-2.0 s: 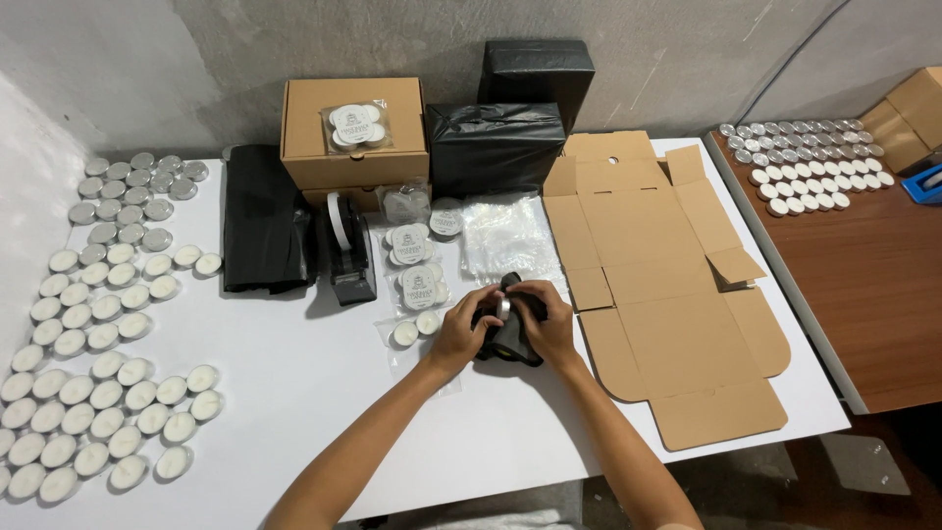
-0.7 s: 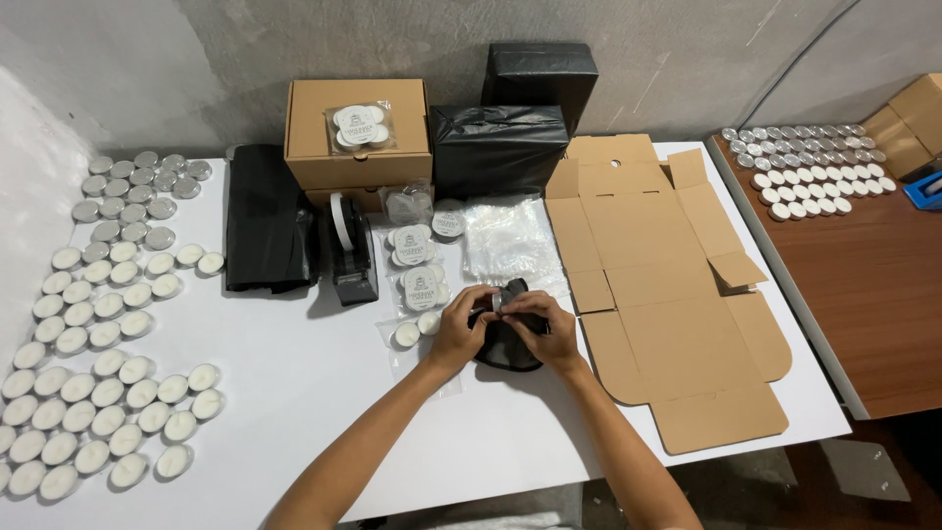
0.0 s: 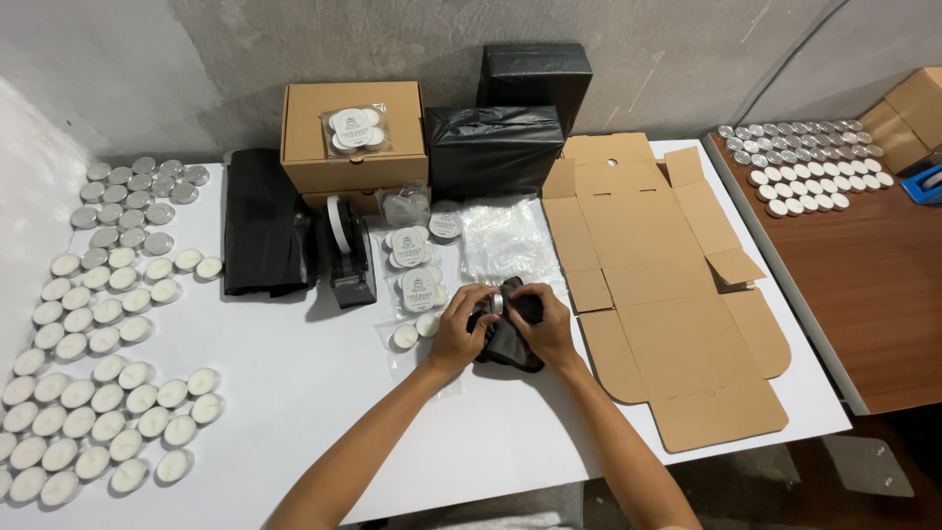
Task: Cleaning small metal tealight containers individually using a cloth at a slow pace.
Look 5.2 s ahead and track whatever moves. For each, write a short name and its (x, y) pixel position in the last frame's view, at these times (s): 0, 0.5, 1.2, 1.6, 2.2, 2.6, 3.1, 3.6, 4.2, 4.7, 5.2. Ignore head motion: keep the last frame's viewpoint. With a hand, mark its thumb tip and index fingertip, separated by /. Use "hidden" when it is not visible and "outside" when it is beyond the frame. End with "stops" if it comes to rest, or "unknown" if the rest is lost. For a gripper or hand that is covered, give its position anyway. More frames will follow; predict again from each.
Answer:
white tealight in metal cup: (497, 303) (500, 303) (484, 337) (486, 335) (484, 332) (488, 347) (453, 416) (436, 416) (430, 400) (424, 387) (421, 388)
clear plastic bag with tealights: (417, 352) (417, 352) (417, 352) (417, 352) (421, 382) (417, 380) (413, 381) (412, 384) (411, 372) (410, 373) (409, 382)
left hand: (496, 310)/(496, 286) (500, 315)/(477, 270) (408, 278)/(420, 291) (446, 340)/(449, 326) (420, 365)/(419, 349) (426, 413)/(417, 400) (423, 402)/(419, 401) (412, 387)/(407, 391) (424, 391)/(416, 391) (417, 398)/(413, 398) (413, 415)/(410, 413)
right hand: (510, 305)/(518, 294) (497, 313)/(500, 289) (483, 345)/(478, 321) (484, 344)/(482, 320) (483, 340)/(479, 318) (486, 351)/(486, 324) (455, 421)/(449, 388) (440, 422)/(437, 393) (435, 388)/(443, 368) (432, 393)/(439, 386) (420, 429)/(434, 388)

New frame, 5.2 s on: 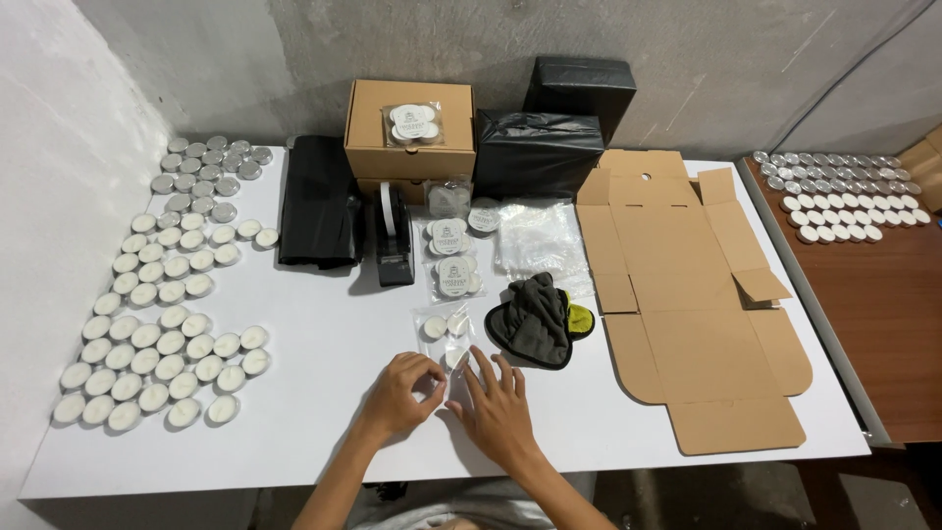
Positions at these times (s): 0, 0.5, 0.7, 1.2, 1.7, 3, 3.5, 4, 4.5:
white tealight in metal cup: (456, 358) (471, 363) (465, 336) stops
white tealight in metal cup: (255, 337) (255, 337) (255, 337) (255, 337) (255, 337) (255, 339) (270, 324) (328, 325) (404, 311)
dark grey and yellow cloth: (536, 319) (536, 319) (536, 319) (536, 319) (536, 319) (536, 319) (536, 319) (524, 313) (594, 318)
left hand: (444, 385)/(441, 384) (452, 389)/(443, 373) (449, 390)/(440, 376) (441, 376)/(444, 337) (440, 379)/(444, 336) (316, 338)/(279, 322) (320, 334)/(284, 315) (332, 335)/(328, 307) (413, 322)/(408, 293)
right hand: (447, 402)/(463, 365) (451, 413)/(474, 380) (446, 410)/(475, 356) (443, 407)/(474, 356) (443, 402)/(465, 348) (460, 355)/(459, 317) (458, 355)/(463, 313) (512, 329)/(532, 280) (592, 331)/(586, 295)

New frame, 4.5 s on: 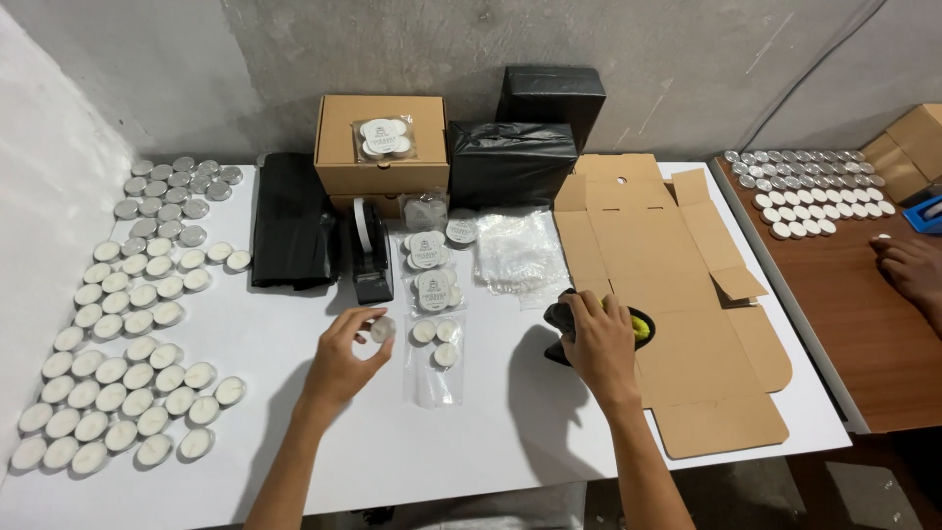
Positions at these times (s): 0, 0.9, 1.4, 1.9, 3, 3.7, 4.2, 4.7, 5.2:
white tealight in metal cup: (381, 330) (488, 305) (519, 297) (515, 293) (517, 307) (515, 307) stops
dark grey and yellow cloth: (574, 327) (567, 342) (540, 335) (538, 329) (530, 335) stops
left hand: (391, 341)/(385, 311) (493, 319)/(486, 291) (522, 306)/(517, 284) (512, 304)/(512, 283) (517, 316)/(517, 295) (516, 317)/(517, 301) (503, 308)/(513, 293) stops
right hand: (574, 339)/(565, 304) (558, 316)/(567, 312) (521, 312)/(525, 298) (542, 297)/(543, 285) (531, 303)/(521, 299) (527, 305)/(515, 303) (519, 310)/(509, 304) (511, 317)/(511, 318) (514, 319)/(519, 311)

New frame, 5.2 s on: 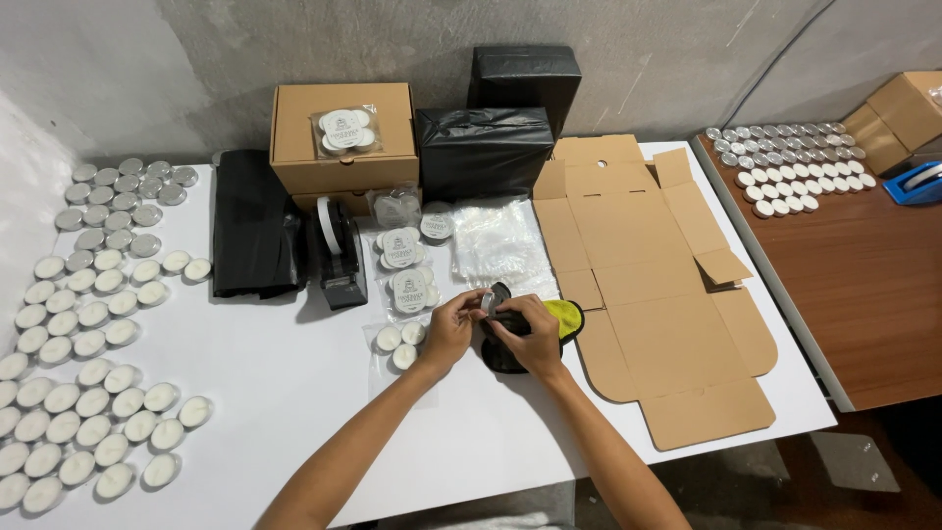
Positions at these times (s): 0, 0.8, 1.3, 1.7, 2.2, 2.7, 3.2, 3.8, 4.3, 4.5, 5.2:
left hand: (482, 306)/(487, 289) (497, 319)/(495, 302) (498, 321)/(496, 300) (490, 316)/(488, 295) (488, 311)/(484, 289) (494, 315)/(492, 295) (494, 317)/(493, 298) (489, 311)/(489, 293) (483, 308)/(484, 285) stops
right hand: (492, 318)/(497, 310) (511, 300)/(504, 296) (514, 299)/(503, 300) (497, 312)/(493, 312) (494, 319)/(505, 311) (506, 304)/(506, 300) (508, 307)/(500, 297) (499, 313)/(489, 307) stops

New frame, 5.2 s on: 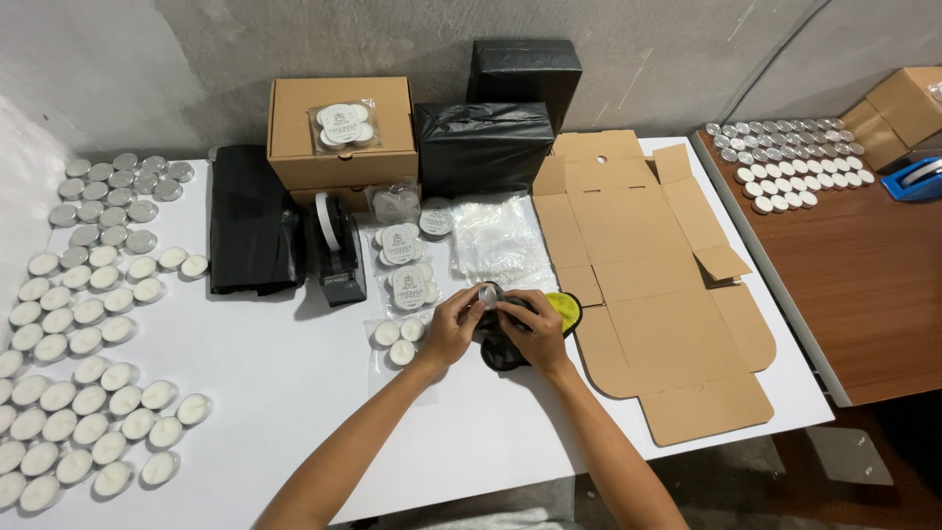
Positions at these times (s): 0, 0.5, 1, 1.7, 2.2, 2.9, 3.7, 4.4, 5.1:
left hand: (481, 300)/(487, 284) (494, 309)/(496, 294) (500, 317)/(501, 289) (500, 319)/(500, 295) (484, 305)/(493, 290) (489, 305)/(492, 288) (488, 307)/(489, 289) (491, 309)/(493, 290) (481, 301)/(485, 283)
right hand: (501, 307)/(495, 302) (509, 302)/(512, 289) (512, 300)/(514, 285) (509, 306)/(506, 296) (492, 316)/(490, 306) (502, 301)/(498, 287) (498, 305)/(494, 296) (502, 298)/(497, 290) (496, 304)/(493, 298)

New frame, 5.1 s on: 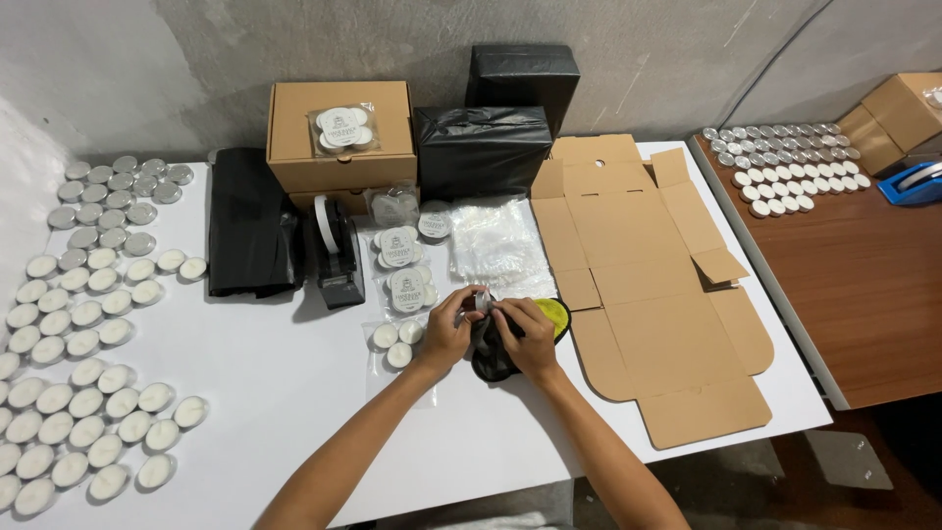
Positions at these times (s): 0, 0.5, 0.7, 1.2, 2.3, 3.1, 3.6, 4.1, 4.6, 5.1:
white tealight in metal cup: (483, 300) (485, 303) (482, 300) (483, 300) (484, 298) (499, 314) (496, 312) (487, 299) (483, 297) (492, 308)
left hand: (479, 305)/(483, 286) (488, 310)/(488, 289) (482, 306)/(482, 287) (483, 306)/(484, 288) (479, 304)/(485, 287) (497, 319)/(498, 302) (495, 319)/(491, 301) (487, 308)/(482, 293) (482, 302)/(483, 287) (492, 310)/(496, 294)
right hand: (494, 307)/(491, 301) (498, 306)/(492, 300) (492, 310)/(488, 306) (497, 304)/(496, 300) (487, 316)/(486, 315) (510, 295)/(509, 291) (507, 305)/(498, 293) (499, 315)/(489, 309) (496, 314)/(498, 308) (502, 302)/(500, 295)

